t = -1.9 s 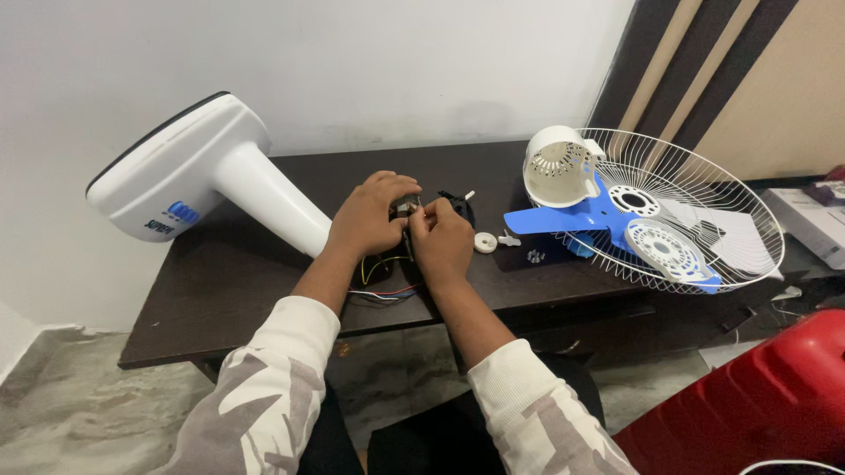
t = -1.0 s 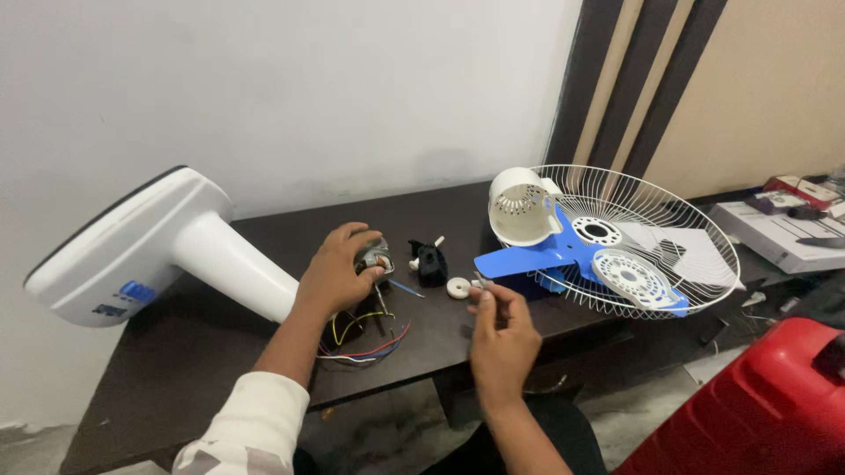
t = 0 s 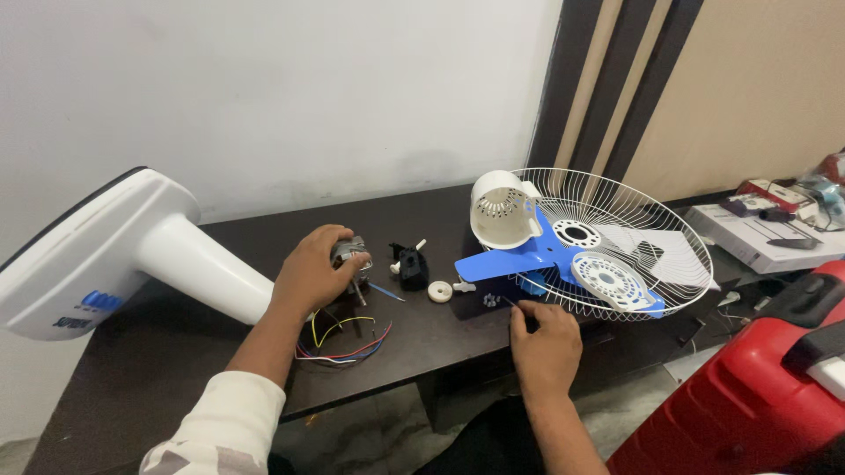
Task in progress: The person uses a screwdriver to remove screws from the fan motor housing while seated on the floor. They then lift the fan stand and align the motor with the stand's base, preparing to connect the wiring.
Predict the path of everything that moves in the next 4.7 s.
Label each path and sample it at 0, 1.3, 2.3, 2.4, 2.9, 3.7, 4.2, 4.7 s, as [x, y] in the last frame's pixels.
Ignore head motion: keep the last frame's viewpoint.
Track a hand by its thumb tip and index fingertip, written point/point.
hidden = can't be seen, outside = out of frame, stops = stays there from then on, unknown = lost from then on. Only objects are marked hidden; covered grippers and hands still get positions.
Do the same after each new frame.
white fan stand: [129, 251] [126, 247] [124, 243] [125, 244] [114, 252] [104, 265] stops
thin blue screwdriver: [385, 292] [378, 298] [421, 335] [404, 314] [372, 297] [370, 298] stops
left hand: [364, 260]/[346, 231] [353, 258]/[332, 228] [361, 277]/[329, 239] [361, 277]/[330, 240] [358, 272]/[329, 249] stops
right hand: [516, 309]/[523, 306] [391, 304]/[398, 299] [435, 353]/[436, 347] [415, 331]/[417, 335] [377, 300]/[376, 306] [383, 294]/[379, 307] [380, 295]/[377, 304] [368, 303]/[378, 303]

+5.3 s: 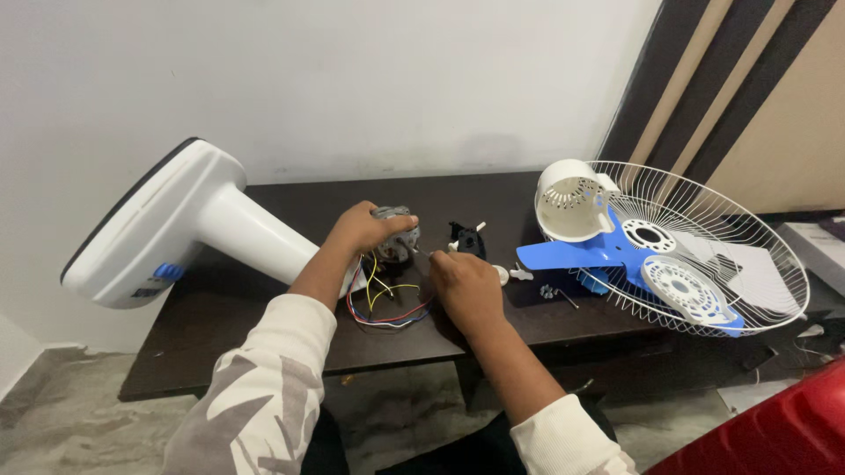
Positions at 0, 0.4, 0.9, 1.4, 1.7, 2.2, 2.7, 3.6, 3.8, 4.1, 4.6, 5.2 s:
left hand: [412, 225]/[386, 228] [410, 219]/[379, 219] [409, 217]/[374, 220] [411, 220]/[372, 215] stops
right hand: [434, 267]/[439, 269] [431, 257]/[427, 244] [431, 260]/[424, 245] [434, 250]/[435, 244] [432, 249]/[434, 251] [427, 250]/[428, 252] [423, 251]/[426, 253] [425, 247]/[433, 254] stops

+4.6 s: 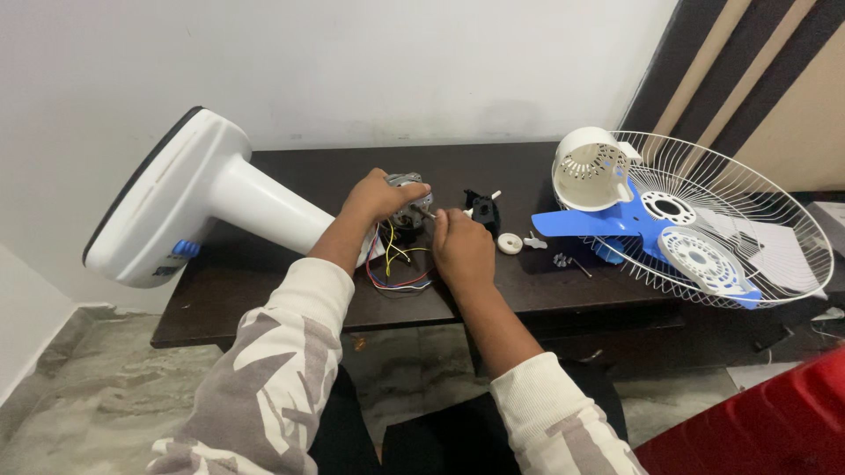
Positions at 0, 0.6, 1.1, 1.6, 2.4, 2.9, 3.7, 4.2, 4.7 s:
thin blue screwdriver: [428, 214] [429, 215] [426, 221] [426, 219] [427, 221] [428, 217] hidden hidden [378, 437]
left hand: [424, 193]/[387, 188] [424, 193]/[386, 186] [426, 197]/[385, 187] [425, 195]/[384, 187] [425, 195]/[384, 186] [427, 196]/[387, 184] [427, 202]/[394, 188] [427, 203]/[403, 200] [428, 192]/[402, 195]
right hand: [439, 214]/[444, 228] [441, 217]/[445, 224] [435, 233]/[440, 239] [437, 221]/[441, 226] [439, 229]/[441, 226] [438, 222]/[437, 219] [354, 399]/[351, 388] [357, 436]/[354, 441] [375, 423]/[369, 422]

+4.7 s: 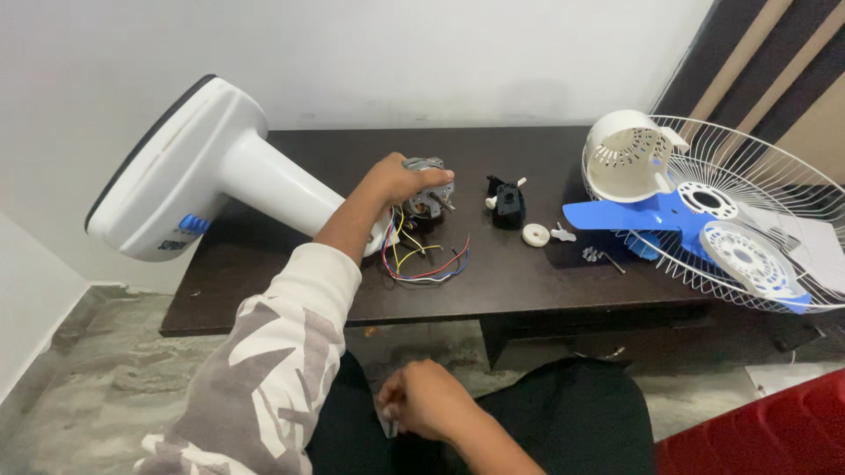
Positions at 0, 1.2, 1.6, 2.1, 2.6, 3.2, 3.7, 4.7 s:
white fan stand: [214, 168] [218, 177] [218, 180] [222, 180] [216, 185] stops
thin blue screwdriver: [392, 425] [456, 193] [452, 194] [451, 194] [449, 196] [446, 205] stops
left hand: [449, 175]/[420, 179] [439, 170]/[415, 186] [439, 170]/[417, 187] [438, 170]/[410, 186] [437, 171]/[405, 186] [437, 171]/[401, 183] [438, 172]/[405, 184] [441, 174]/[401, 170]
right hand: [389, 411]/[384, 410] [465, 190]/[474, 188] [460, 193]/[469, 192] [460, 193]/[470, 192] [457, 199]/[466, 199] [449, 219]/[458, 213] [454, 209]/[455, 210] [459, 206]/[463, 210]

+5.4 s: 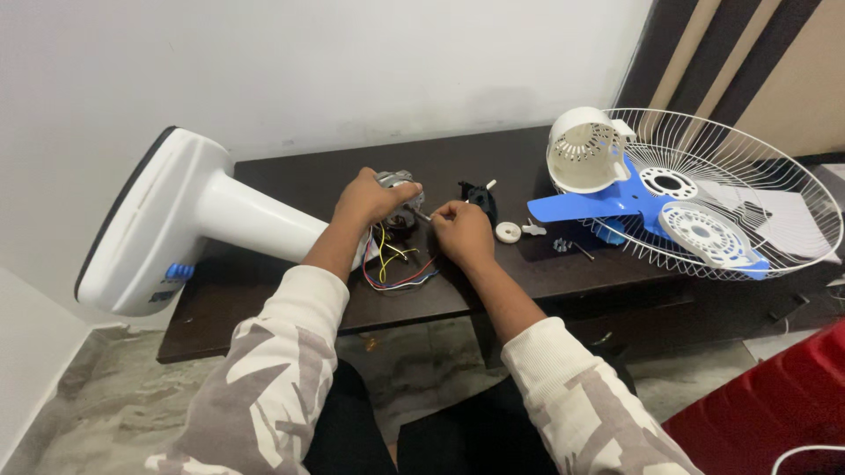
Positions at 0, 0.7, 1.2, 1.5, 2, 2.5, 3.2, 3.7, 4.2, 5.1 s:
left hand: [417, 190]/[373, 180] [415, 187]/[371, 186] [413, 188]/[371, 185] [414, 190]/[369, 185] [415, 189]/[369, 184] [416, 187]/[369, 183] [414, 184]/[381, 197] [413, 181]/[383, 199] [417, 180]/[380, 189] [417, 186]/[382, 192]

